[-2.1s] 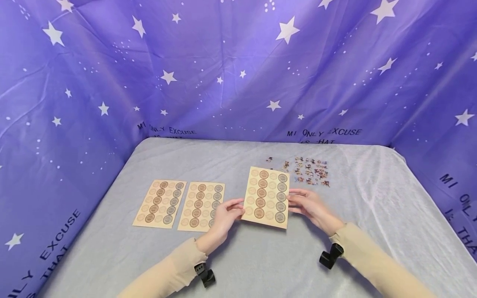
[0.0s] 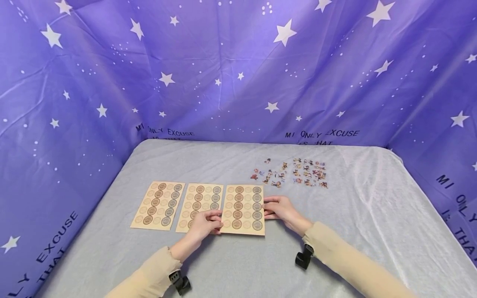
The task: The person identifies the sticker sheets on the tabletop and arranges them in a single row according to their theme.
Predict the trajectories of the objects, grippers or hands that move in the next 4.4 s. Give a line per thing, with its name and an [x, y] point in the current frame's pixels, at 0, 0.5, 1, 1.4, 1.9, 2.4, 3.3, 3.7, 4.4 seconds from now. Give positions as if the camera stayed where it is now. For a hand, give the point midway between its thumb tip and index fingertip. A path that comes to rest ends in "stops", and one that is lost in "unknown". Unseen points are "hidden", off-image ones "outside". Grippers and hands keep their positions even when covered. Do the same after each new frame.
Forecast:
left hand: [226, 220] [225, 220] [225, 220] [224, 219] [226, 207] [240, 191] [252, 169] [251, 166] [256, 168]
right hand: [265, 205] [265, 205] [264, 205] [265, 206] [273, 203] [284, 191] [293, 176] stops

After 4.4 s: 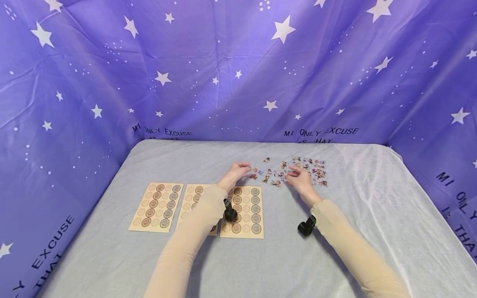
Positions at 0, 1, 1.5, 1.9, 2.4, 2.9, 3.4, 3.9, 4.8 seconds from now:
clear sheet with few cartoon stickers: [268, 171] [270, 171] [270, 171] [270, 170] [270, 171] [272, 174] [277, 178] [281, 183] [289, 199]
left hand: [255, 167] [257, 168] [258, 169] [259, 169] [257, 166] [258, 170] [262, 174] [265, 181] [272, 197]
right hand: [291, 172] [290, 175] [292, 175] [292, 175] [291, 175] [295, 176] [301, 180] [305, 185] [315, 200]

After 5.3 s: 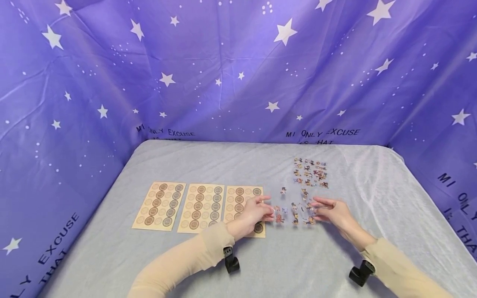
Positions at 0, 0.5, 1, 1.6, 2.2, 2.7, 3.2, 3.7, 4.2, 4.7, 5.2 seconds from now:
left hand: [276, 205] [274, 209] [273, 210] [273, 213] [273, 211] [278, 206] [282, 195] [286, 184] [292, 178] [295, 173] [297, 171]
right hand: [320, 205] [316, 211] [316, 213] [315, 214] [316, 214] [320, 208] [325, 201] [330, 191] [333, 184] [333, 177] [333, 173]

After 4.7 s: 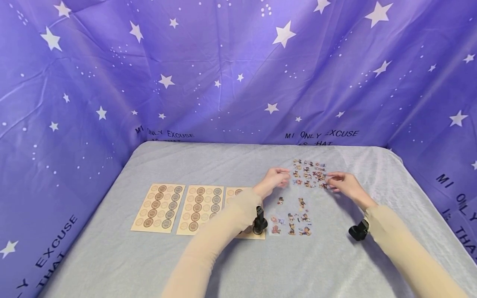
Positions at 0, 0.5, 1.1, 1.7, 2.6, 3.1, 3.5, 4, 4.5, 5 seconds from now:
clear sheet full of cartoon stickers: [309, 174] [309, 174] [309, 174] [311, 174] [311, 176] [312, 175] [312, 175] [316, 178] [322, 186] [327, 193]
left hand: [294, 175] [296, 173] [296, 173] [296, 174] [298, 175] [298, 175] [299, 172] [301, 177] [307, 184] [311, 192]
right hand: [332, 178] [332, 174] [332, 172] [333, 173] [334, 174] [334, 175] [336, 174] [340, 175] [347, 184] [354, 192]

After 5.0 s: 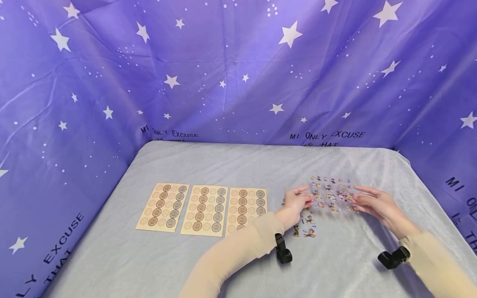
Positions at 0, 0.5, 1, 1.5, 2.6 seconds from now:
clear sheet full of cartoon stickers: [332, 195] [336, 201] [339, 208] [343, 216] hidden
left hand: [316, 194] [318, 199] [322, 207] [325, 214] unknown
right hand: [361, 194] [365, 200] [369, 207] [373, 213] unknown

